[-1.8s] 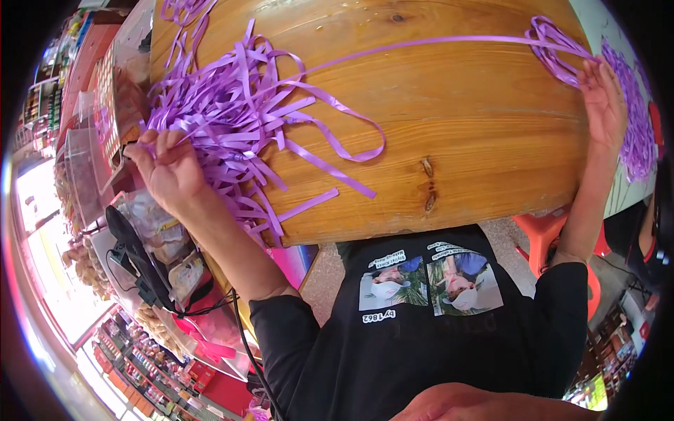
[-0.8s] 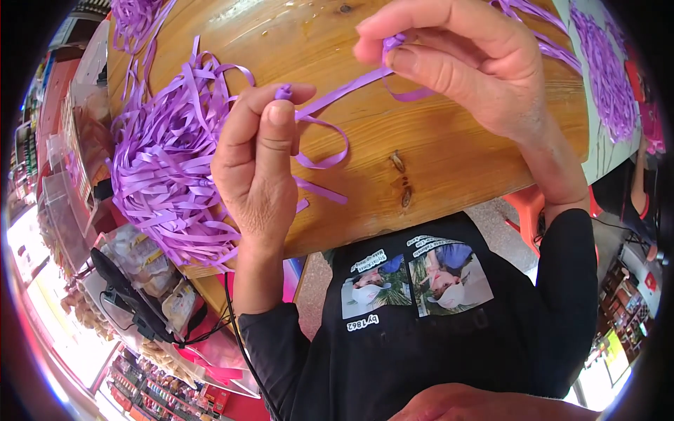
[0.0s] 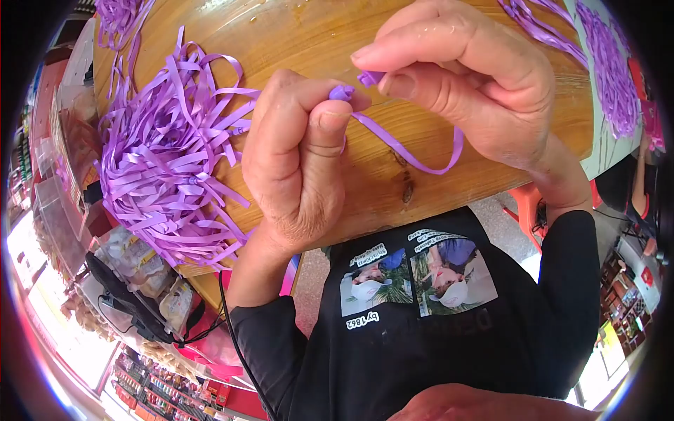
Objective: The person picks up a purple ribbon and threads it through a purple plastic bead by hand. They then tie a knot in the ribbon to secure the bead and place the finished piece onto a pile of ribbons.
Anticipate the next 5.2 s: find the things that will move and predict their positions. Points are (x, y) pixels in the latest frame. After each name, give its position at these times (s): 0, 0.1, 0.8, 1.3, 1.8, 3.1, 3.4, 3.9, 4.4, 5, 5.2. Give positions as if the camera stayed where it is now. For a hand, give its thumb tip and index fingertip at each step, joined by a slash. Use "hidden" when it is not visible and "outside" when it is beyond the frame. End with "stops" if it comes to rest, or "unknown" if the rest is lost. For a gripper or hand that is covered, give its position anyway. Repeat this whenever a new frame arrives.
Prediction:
purple ribbon with bead clasp: (409, 158) (408, 159) (411, 158) (418, 157) (412, 153) (346, 105) (337, 100) (417, 165) (412, 175) (562, 40) hidden
left hand: (345, 100)/(349, 93) (349, 104)/(351, 95) (376, 113)/(365, 97) (393, 121)/(382, 103) (369, 122)/(369, 103) (400, 176)/(403, 155) (389, 152)/(397, 142) (364, 134)/(395, 112) (349, 114)/(372, 97) (313, 67)/(315, 62) (325, 71)/(324, 67)
right hand: (411, 89)/(380, 47) (419, 94)/(386, 56) (406, 115)/(381, 85) (417, 115)/(397, 96) (419, 127)/(377, 80) (362, 146)/(328, 102) (370, 121)/(340, 74) (380, 129)/(353, 85) (410, 115)/(384, 85) unknown

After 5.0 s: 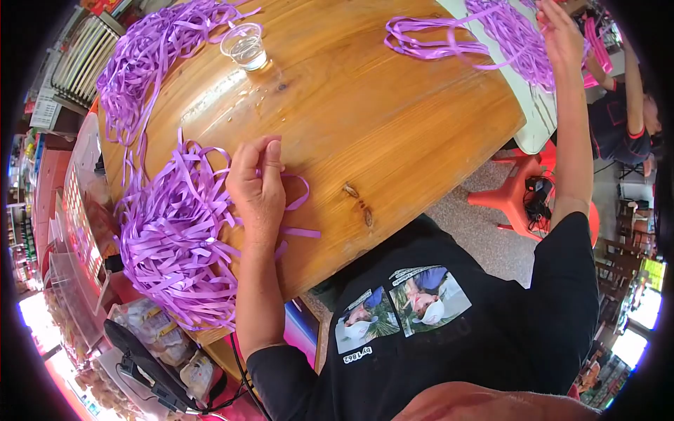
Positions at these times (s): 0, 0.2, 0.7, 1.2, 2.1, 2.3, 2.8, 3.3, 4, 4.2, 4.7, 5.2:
purple satin ribbon: hidden hidden hidden (199, 197) (296, 116) (288, 163) (255, 101) (305, 128) (326, 124) (317, 127) (312, 128) (318, 129)
left hand: (274, 145)/(275, 142) (281, 145)/(280, 143) (310, 149)/(306, 147) (335, 170)/(333, 165) (301, 159)/(270, 140) (307, 147)/(273, 120) (186, 148)/(191, 151) (292, 122)/(285, 99) (319, 128)/(316, 122) (306, 129)/(305, 129) (301, 137)/(297, 132) (306, 132)/(299, 122)
right hand: (543, 4)/outside outside (380, 21)/(374, 8) (204, 187)/(194, 185) (314, 85)/(306, 86) (319, 129)/(309, 131) (346, 62)/(339, 63) (309, 119)/(301, 113) (334, 112)/(324, 104) (342, 80)/(335, 80) (342, 120)/(322, 111) (337, 122)/(325, 127)

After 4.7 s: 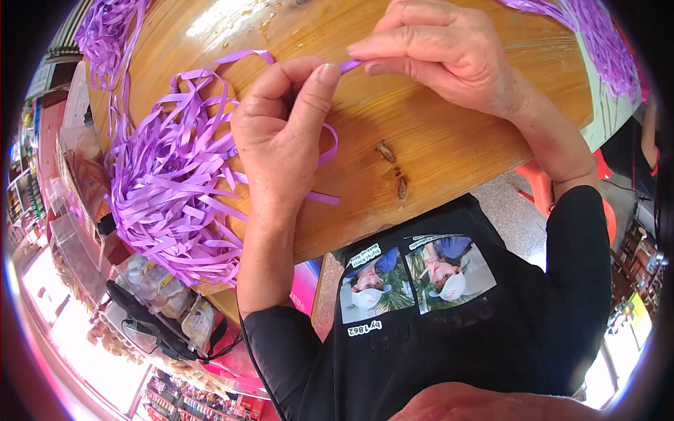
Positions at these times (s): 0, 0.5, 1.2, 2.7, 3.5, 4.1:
left hand: (329, 76)/(323, 66) (337, 71)/(327, 54) (351, 73)/(343, 55) (352, 73)/(345, 64) (354, 77)/(354, 61) (332, 73)/(345, 60)
right hand: (399, 63)/(369, 44) (396, 69)/(372, 71) (380, 57)/(358, 52) (393, 76)/(385, 56) (381, 58)/(376, 60) (391, 71)/(381, 51)

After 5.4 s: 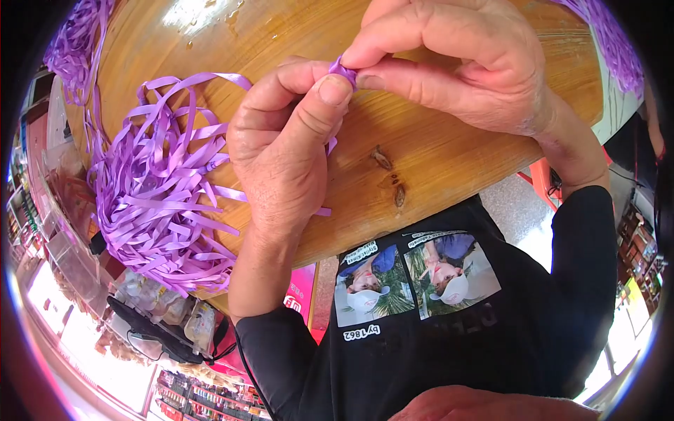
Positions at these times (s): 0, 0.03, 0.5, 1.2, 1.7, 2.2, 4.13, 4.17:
purple satin ribbon: (342, 69) (345, 68) (348, 73) (340, 77) (341, 116) (325, 99) (322, 42) (319, 47)
left hand: (325, 80)/(333, 65) (329, 78)/(337, 63) (353, 99)/(347, 71) (327, 92)/(329, 73) (329, 124)/(321, 118) (307, 116)/(309, 115) (229, 96)/(218, 77) (243, 91)/(228, 64)
right hand: (382, 66)/(379, 58) (379, 64)/(384, 61) (413, 85)/(401, 75) (366, 66)/(339, 46) (397, 116)/(383, 92) (371, 91)/(322, 24) (458, 12)/outside (450, 16)/(431, 2)

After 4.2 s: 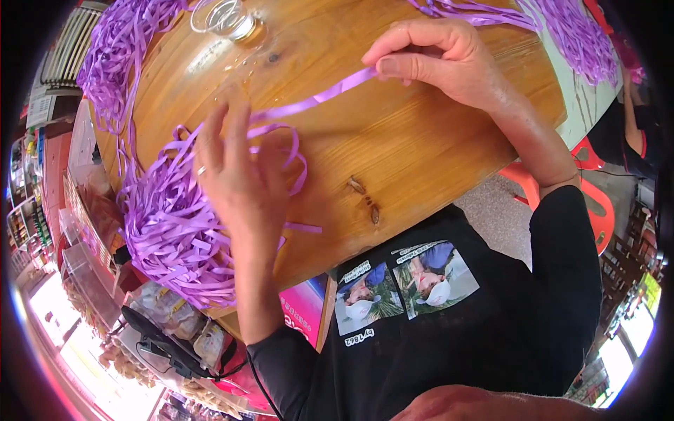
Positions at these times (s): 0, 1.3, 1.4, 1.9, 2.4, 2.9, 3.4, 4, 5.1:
purple satin ribbon: (305, 104) (342, 104) (344, 104) (351, 94) (341, 90) (344, 101) (321, 125) (345, 103) (349, 100)
left hand: (258, 134)/(248, 115) (331, 119)/(327, 113) (331, 116)/(326, 110) (332, 113)/(323, 98) (332, 107)/(327, 90) (340, 109)/(338, 96) (350, 113)/(348, 105) (357, 108)/(347, 98) (336, 113)/(334, 106)
right hand: (387, 69)/(375, 62) (383, 98)/(366, 93) (381, 84)/(363, 84) (379, 103)/(359, 105) (370, 93)/(349, 84) (372, 93)/(348, 78) (386, 90)/(359, 86) (383, 93)/(382, 79) (369, 89)/(355, 78)

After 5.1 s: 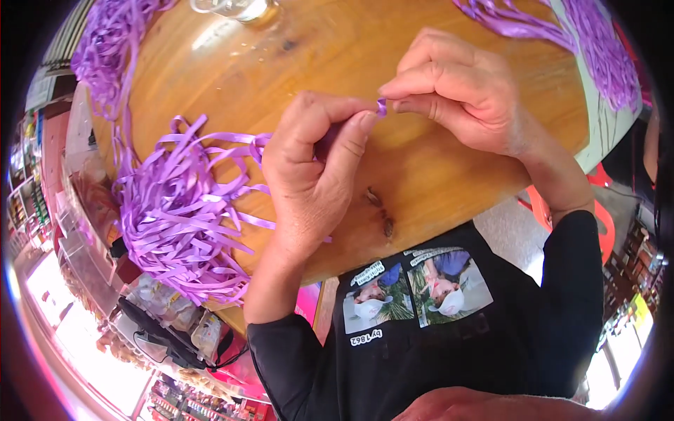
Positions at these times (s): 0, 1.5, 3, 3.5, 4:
purple satin ribbon: (380, 108) (282, 104) (307, 77) (304, 85) (302, 84)
left hand: (363, 120)/(361, 112) (264, 112)/(261, 118) (302, 110)/(289, 94) (316, 97)/(303, 90) (319, 94)/(310, 88)
right hand: (404, 98)/(392, 84) (309, 106)/(306, 91) (346, 89)/(302, 80) (336, 89)/(306, 87) (338, 96)/(320, 83)

